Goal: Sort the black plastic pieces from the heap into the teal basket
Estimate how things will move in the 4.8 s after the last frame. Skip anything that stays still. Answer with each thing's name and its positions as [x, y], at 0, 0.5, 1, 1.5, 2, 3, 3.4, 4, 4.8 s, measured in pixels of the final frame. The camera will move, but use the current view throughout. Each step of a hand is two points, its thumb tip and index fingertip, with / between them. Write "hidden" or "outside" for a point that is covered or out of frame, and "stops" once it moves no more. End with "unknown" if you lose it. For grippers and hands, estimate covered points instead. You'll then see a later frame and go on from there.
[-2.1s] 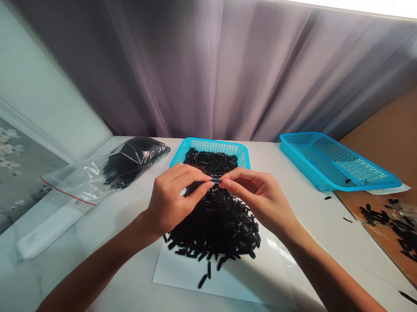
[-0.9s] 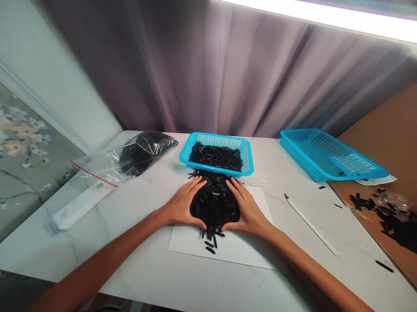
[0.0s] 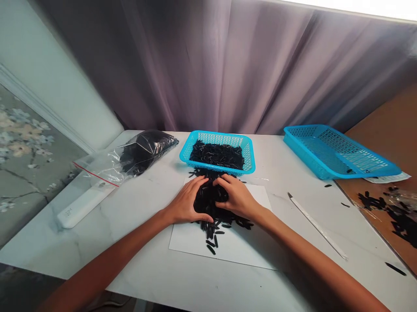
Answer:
handful of black plastic pieces: hidden hidden hidden hidden [206, 183] [213, 178] [211, 180] [213, 181] [215, 181]
left hand: [213, 224]/[209, 180] [216, 194]/[211, 171] [216, 177]/[214, 176] [207, 153]/[206, 157] [219, 129]/[222, 137] [210, 182]/[214, 170] [208, 176]/[207, 168] [210, 169]/[211, 173] [220, 159]/[220, 157]
right hand: [217, 200]/[214, 188] [212, 187]/[212, 180] [210, 187]/[212, 179] [185, 209]/[192, 188] [195, 181]/[199, 183] [209, 164]/[211, 165] [205, 164]/[204, 162] [207, 164]/[209, 164] unknown

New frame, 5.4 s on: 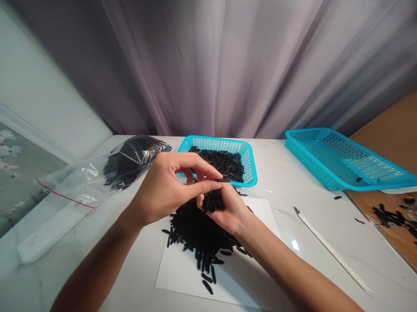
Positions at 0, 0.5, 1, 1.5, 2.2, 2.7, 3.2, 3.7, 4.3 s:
black plastic piece: hidden hidden hidden hidden [212, 171] [215, 179] [218, 181] stops
left hand: [221, 181]/[222, 180] [220, 177]/[217, 174] [209, 172]/[207, 171] [202, 177]/[203, 180] [208, 174]/[215, 171] [213, 180]/[211, 179] [213, 183]/[212, 182] [216, 185]/[211, 182] [214, 183]/[213, 186]

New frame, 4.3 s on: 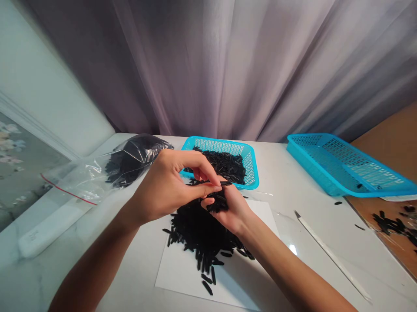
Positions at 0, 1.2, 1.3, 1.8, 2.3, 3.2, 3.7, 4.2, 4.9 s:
black plastic piece: hidden hidden hidden [211, 171] [212, 169] [214, 170] [215, 176] [216, 180] [215, 181]
left hand: [219, 184]/[218, 186] [203, 179]/[206, 179] [204, 177]/[205, 178] [207, 171]/[210, 169] [209, 171]/[208, 167] [210, 174]/[210, 168] [213, 177]/[208, 171] [216, 182]/[208, 175] [215, 182]/[207, 178]

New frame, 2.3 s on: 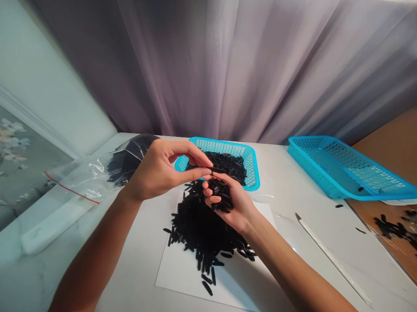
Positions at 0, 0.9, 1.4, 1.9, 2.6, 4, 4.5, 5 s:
black plastic piece: [214, 170] [216, 170] [218, 176] [218, 181] [218, 181] hidden hidden hidden
left hand: [212, 172]/[211, 167] [213, 174]/[212, 168] [216, 177]/[211, 171] [218, 182]/[210, 175] [218, 182]/[210, 178] [308, 210]/[316, 191] [221, 190]/[225, 189] [222, 182]/[223, 180]

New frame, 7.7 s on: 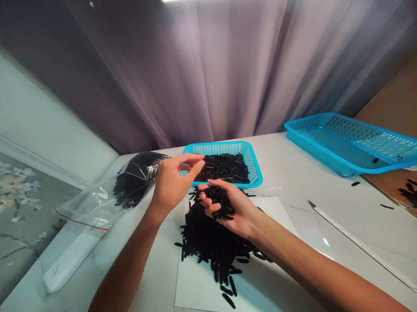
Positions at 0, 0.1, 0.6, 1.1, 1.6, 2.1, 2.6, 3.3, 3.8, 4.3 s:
black plastic piece: hidden hidden hidden [216, 180] [221, 184] [224, 190] [220, 191] [220, 193] [217, 196] [215, 199]
left hand: [207, 165]/[207, 161] [209, 169]/[208, 163] [219, 193]/[223, 192] [219, 183]/[217, 178] [223, 189]/[215, 186] [218, 195]/[215, 193] [220, 197]/[214, 193] [224, 200]/[211, 194] [227, 206]/[211, 195] [224, 214]/[208, 199]

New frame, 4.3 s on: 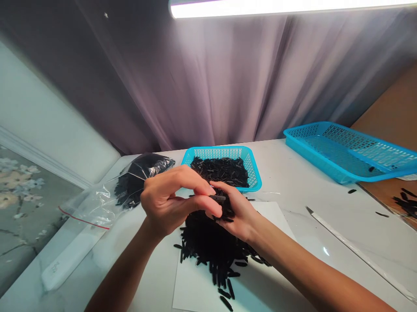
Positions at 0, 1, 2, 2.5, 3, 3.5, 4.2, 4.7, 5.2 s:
black plastic piece: hidden hidden hidden [213, 181] [205, 173] stops
left hand: [225, 212]/[211, 198] [222, 205]/[222, 196] [210, 191]/[218, 185] [211, 186]/[211, 171] [206, 176]/[201, 162] stops

